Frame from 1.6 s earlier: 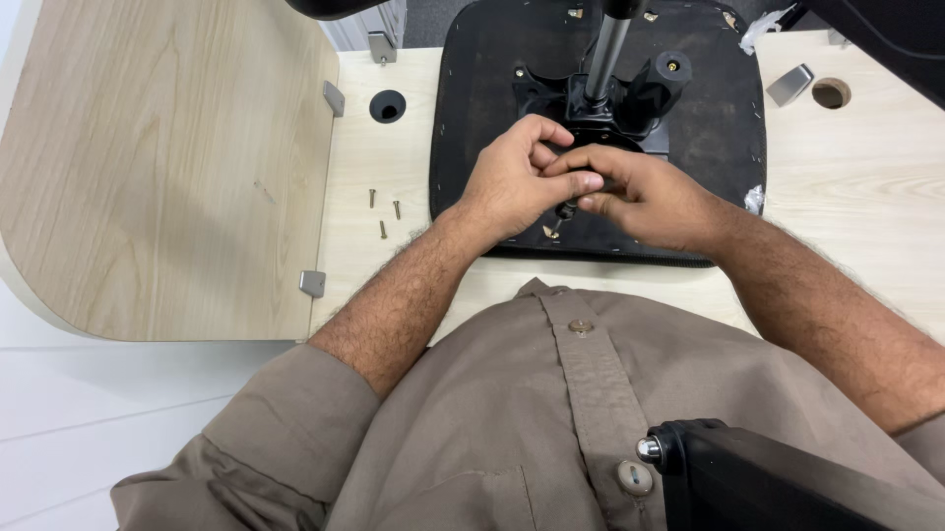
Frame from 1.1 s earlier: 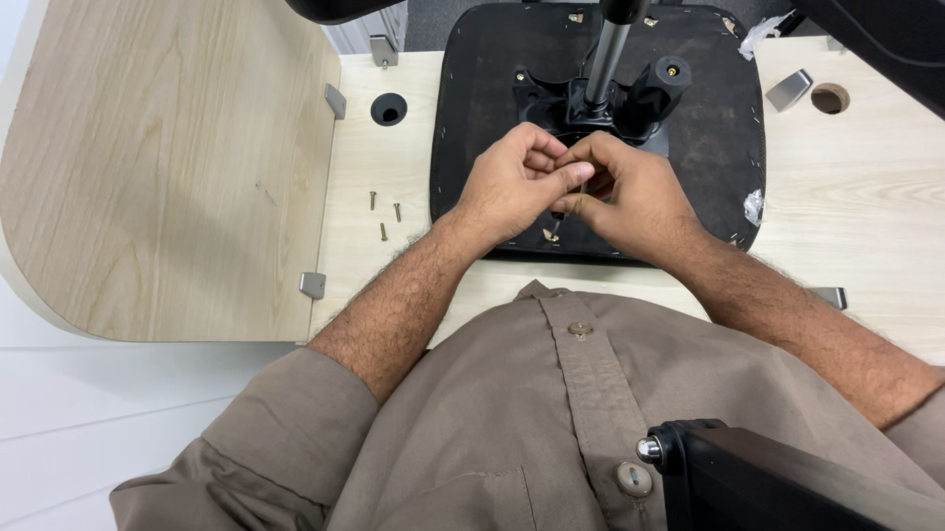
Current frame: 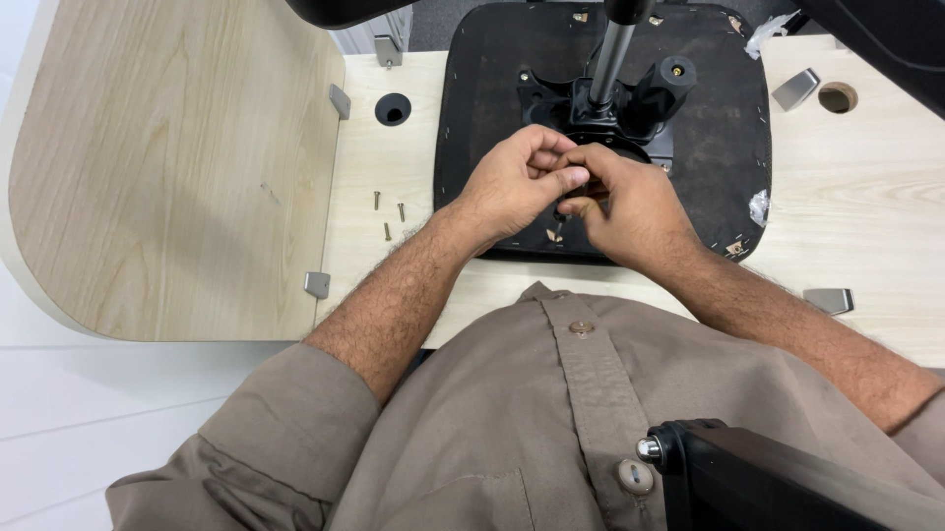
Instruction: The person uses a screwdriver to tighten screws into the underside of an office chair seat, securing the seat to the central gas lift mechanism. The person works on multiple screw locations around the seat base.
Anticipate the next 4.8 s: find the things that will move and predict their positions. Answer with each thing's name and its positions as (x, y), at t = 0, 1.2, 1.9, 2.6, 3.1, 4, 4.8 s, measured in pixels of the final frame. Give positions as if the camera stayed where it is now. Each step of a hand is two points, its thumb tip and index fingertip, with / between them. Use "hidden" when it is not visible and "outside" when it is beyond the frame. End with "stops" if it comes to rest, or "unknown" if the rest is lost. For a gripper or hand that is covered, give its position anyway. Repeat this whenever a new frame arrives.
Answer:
black-handled screwdriver: (570, 198) (765, 275) (769, 258) (736, 239) (737, 218) (736, 248) (766, 214)
black office chair seat: (602, 128) (602, 128) (602, 128) (585, 78) (575, 86) stops
black chair base with casters: (343, 12) (343, 12) (343, 12) (343, 12) (343, 12) (340, 26) (401, 41)
small metal screw: (387, 232) hidden (412, 231) (412, 208) hidden hidden hidden
small metal screw: (557, 236) (526, 203) stops
left hand: (581, 173)/(575, 154) (410, 222)/(400, 201) (420, 234)/(421, 234) (417, 213)/(412, 198) (407, 194)/(402, 174) (410, 75)/(341, 20) (449, 75)/(413, 45)
right hand: (567, 206)/(563, 172) (728, 249)/(771, 237) (725, 233)/(780, 214) (687, 216)/(718, 206) (694, 225)/(744, 199) (684, 230)/(734, 213) (737, 190)/(749, 205)

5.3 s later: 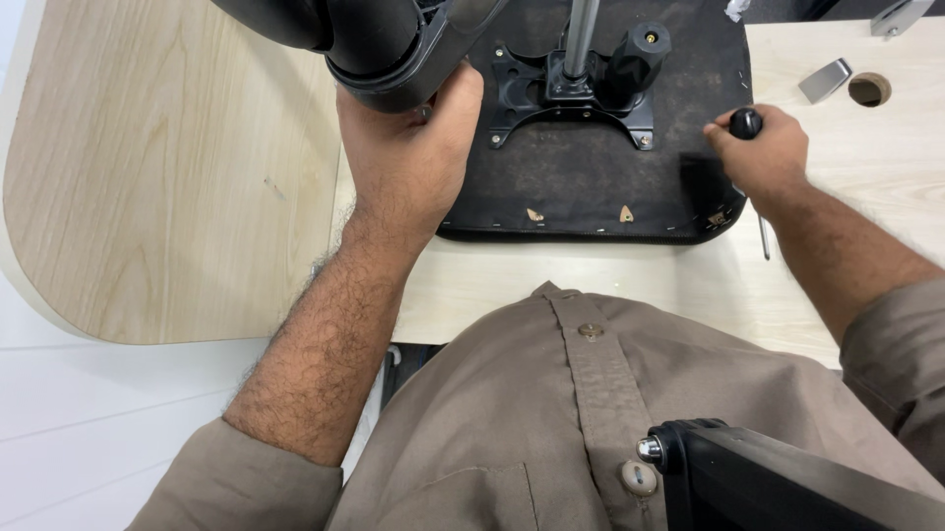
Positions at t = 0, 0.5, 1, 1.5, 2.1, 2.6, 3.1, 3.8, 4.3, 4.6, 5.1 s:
black-handled screwdriver: (749, 148) (669, 55) (658, 60) (683, 116) (738, 255) (743, 254) stops
black chair base with casters: (399, 47) (399, 51) (369, 37) (333, 45) stops
left hand: (466, 78)/(458, 101) (474, 76)/(461, 90) (437, 66)/(432, 79) (482, 127)/(481, 119) (508, 245)/(510, 237) (521, 227)/(499, 239) (555, 302)/(579, 265) (509, 282)/(525, 253) (517, 274)/(526, 246) (557, 314)/(579, 269) (496, 281)/(496, 246)
right hand: (709, 134)/(720, 131) (642, 85)/(654, 18) (635, 93)/(649, 34) (652, 137)/(684, 94) (699, 232)/(721, 224) (702, 233)/(726, 226) (704, 234)/(729, 226) (708, 232)/(737, 224) stops

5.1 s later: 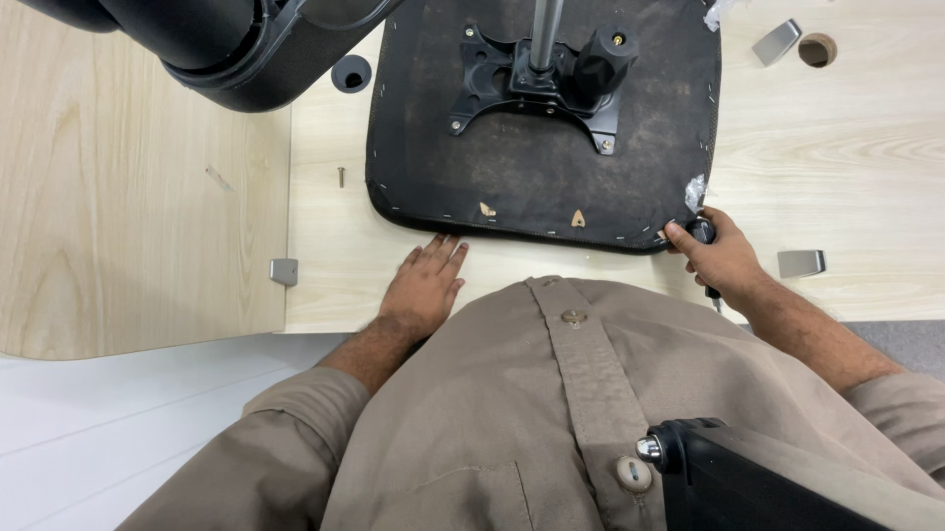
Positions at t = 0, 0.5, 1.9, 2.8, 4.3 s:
black-handled screwdriver: (706, 251) (704, 256) (712, 262) (710, 261) (850, 157)
black chair base with casters: (258, 47) (258, 47) (258, 47) (258, 47) (238, 32)
left hand: (464, 283)/(464, 248) (464, 283)/(462, 244) (530, 316)/(543, 292) (485, 244)/(482, 243) (525, 242)/(521, 242)
right hand: (671, 228)/(697, 218) (667, 227)/(695, 217) (671, 224)/(698, 212) (670, 224)/(695, 219) (937, 82)/(871, 111)

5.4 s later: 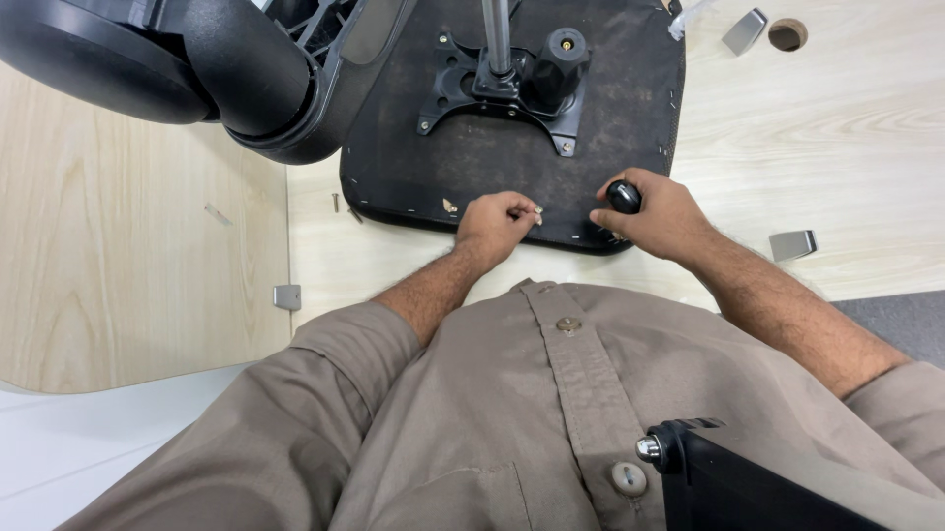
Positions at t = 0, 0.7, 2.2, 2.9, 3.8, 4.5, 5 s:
black-handled screwdriver: (623, 199) (571, 206) (646, 161) (617, 167) (609, 173) (601, 177) (600, 176)
black chair base with casters: (303, 71) (303, 71) (303, 71) (303, 71) (303, 71) (334, 74) (225, 64)
left hand: (534, 218)/(532, 216) (536, 226)/(535, 218) (552, 224)/(553, 203) (552, 230)/(535, 219) (534, 195)/(519, 170) (416, 116)/(394, 114) (283, 76)/(318, 58)
right hand: (599, 219)/(610, 204) (552, 226)/(551, 206) (630, 154)/(630, 129) (607, 169)/(608, 140) (601, 179)/(602, 150) (593, 185)/(592, 156) (594, 184)/(598, 155)

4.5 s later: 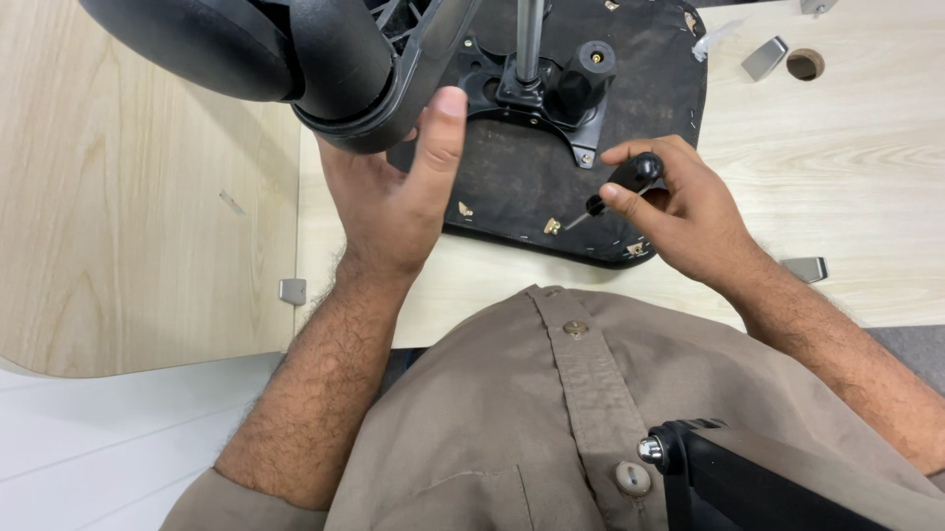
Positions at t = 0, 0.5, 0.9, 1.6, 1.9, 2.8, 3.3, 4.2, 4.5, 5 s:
black-handled screwdriver: (617, 186) (616, 185) (612, 184) (598, 189) (586, 189) (580, 195) (571, 190) (569, 193) (568, 191) (571, 199)
black chair base with casters: (376, 66) (273, 49) stops
left hand: (444, 114)/(421, 111) (320, 66)/(352, 52) (450, 116)/(459, 120) (556, 234)/(552, 226) (553, 233)/(550, 226) (589, 151)/(570, 162) (594, 160)/(564, 123) (596, 167)/(567, 152) (590, 170)/(562, 151) (595, 177)/(567, 170)
right hand: (608, 193)/(609, 165) (610, 192)/(615, 164) (605, 191)/(614, 163) (583, 206)/(593, 170) (579, 206)/(576, 170) (554, 214)/(591, 176) (562, 216)/(569, 130) (572, 196)/(590, 166) (564, 207)/(567, 145) (571, 201)/(590, 156)

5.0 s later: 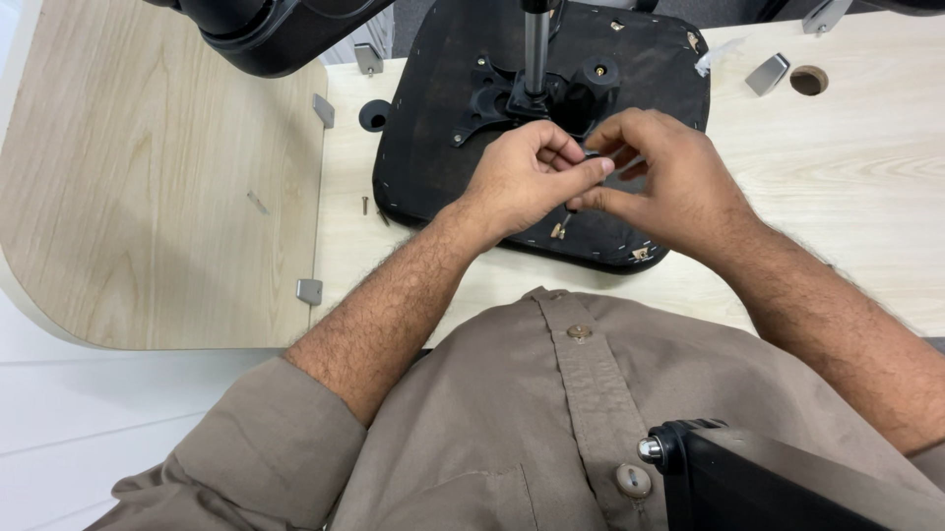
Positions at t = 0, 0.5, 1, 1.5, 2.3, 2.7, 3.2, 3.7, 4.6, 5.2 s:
left hand: (605, 169)/(577, 162) (608, 169)/(578, 157) (608, 159)/(580, 146) (608, 161)/(575, 146) (610, 165)/(578, 150) (609, 169)/(577, 169) (607, 172)/(579, 172) (602, 167)/(582, 162) (608, 167)/(580, 158) (603, 166)/(583, 138)
right hand: (580, 193)/(600, 148) (594, 184)/(611, 159) (588, 190)/(616, 158) (585, 195)/(607, 159) (593, 199)/(588, 154) (584, 199)/(597, 153) (587, 202)/(600, 158) (592, 194)/(595, 148) (589, 194)/(604, 151) (589, 190)/(588, 149)

